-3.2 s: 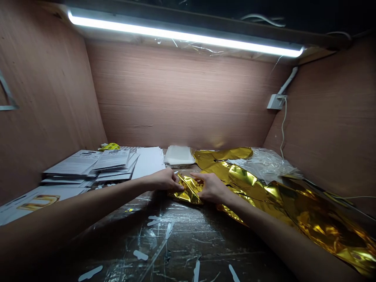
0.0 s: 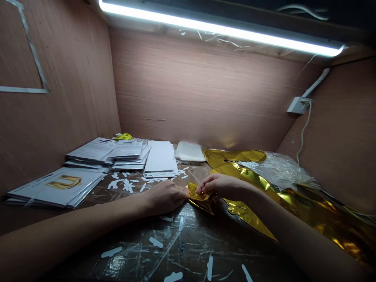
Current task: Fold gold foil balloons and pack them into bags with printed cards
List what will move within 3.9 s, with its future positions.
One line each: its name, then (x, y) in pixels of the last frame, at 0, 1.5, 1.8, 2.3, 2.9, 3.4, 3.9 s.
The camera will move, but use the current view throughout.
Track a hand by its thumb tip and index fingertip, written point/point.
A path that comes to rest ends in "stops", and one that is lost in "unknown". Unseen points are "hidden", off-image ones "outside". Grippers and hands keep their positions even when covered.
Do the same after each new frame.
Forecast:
folded gold foil balloon: (201, 197) (200, 178) (200, 177) (201, 181) (190, 197) (200, 222) (211, 223)
white printed folding card: (160, 157) (161, 152) (161, 152) (192, 195) (198, 204) (200, 199) (206, 201)
left hand: (186, 197)/(190, 203) (150, 163)/(154, 167) (153, 166)/(154, 170) (190, 235)/(184, 226) (191, 212)/(188, 172) (185, 197)/(189, 181) (194, 198)/(197, 191)
right hand: (203, 193)/(198, 194) (205, 183)/(199, 170) (205, 181)/(200, 170) (207, 184)/(201, 172) (194, 205)/(186, 186) (214, 234)/(205, 229) (221, 229)/(207, 215)

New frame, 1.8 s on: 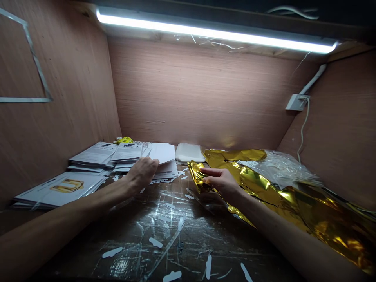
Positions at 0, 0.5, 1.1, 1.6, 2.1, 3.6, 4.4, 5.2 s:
folded gold foil balloon: (199, 178) (200, 181) (188, 198) (198, 221) (210, 223) (199, 199) stops
white printed folding card: (160, 154) (190, 195) (196, 204) (198, 199) (205, 202) (192, 183) stops
left hand: (152, 168)/(154, 172) (189, 235)/(183, 226) (189, 212)/(187, 173) (184, 198)/(187, 182) (193, 198)/(196, 192) (201, 214)/(196, 190) (200, 211)/(199, 185) (196, 210)/(194, 187)
right hand: (203, 182)/(199, 170) (205, 184)/(200, 173) (192, 205)/(185, 187) (212, 233)/(203, 228) (219, 228)/(206, 215) (202, 198)/(196, 195) (202, 203)/(193, 192) (202, 203)/(191, 190)

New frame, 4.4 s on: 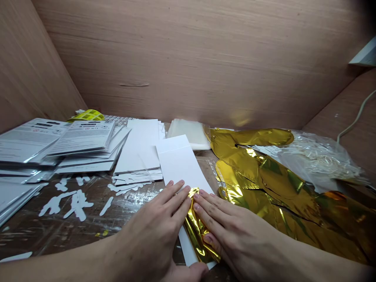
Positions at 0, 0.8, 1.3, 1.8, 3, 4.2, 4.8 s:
white printed folding card: (187, 192) (187, 192) (187, 192) (187, 192) (206, 222) (197, 176) (203, 170)
left hand: (203, 260)/(201, 202) (196, 253)/(193, 202) (195, 255)/(198, 210) (197, 257)/(196, 214) (194, 270)/(200, 241) (173, 172)/(179, 167) (175, 180)/(181, 168)
right hand: (206, 235)/(190, 208) (205, 232)/(187, 206) (204, 234)/(186, 207) (203, 254)/(186, 210) (210, 204)/(199, 194) (217, 193)/(209, 193) (219, 190)/(216, 204)

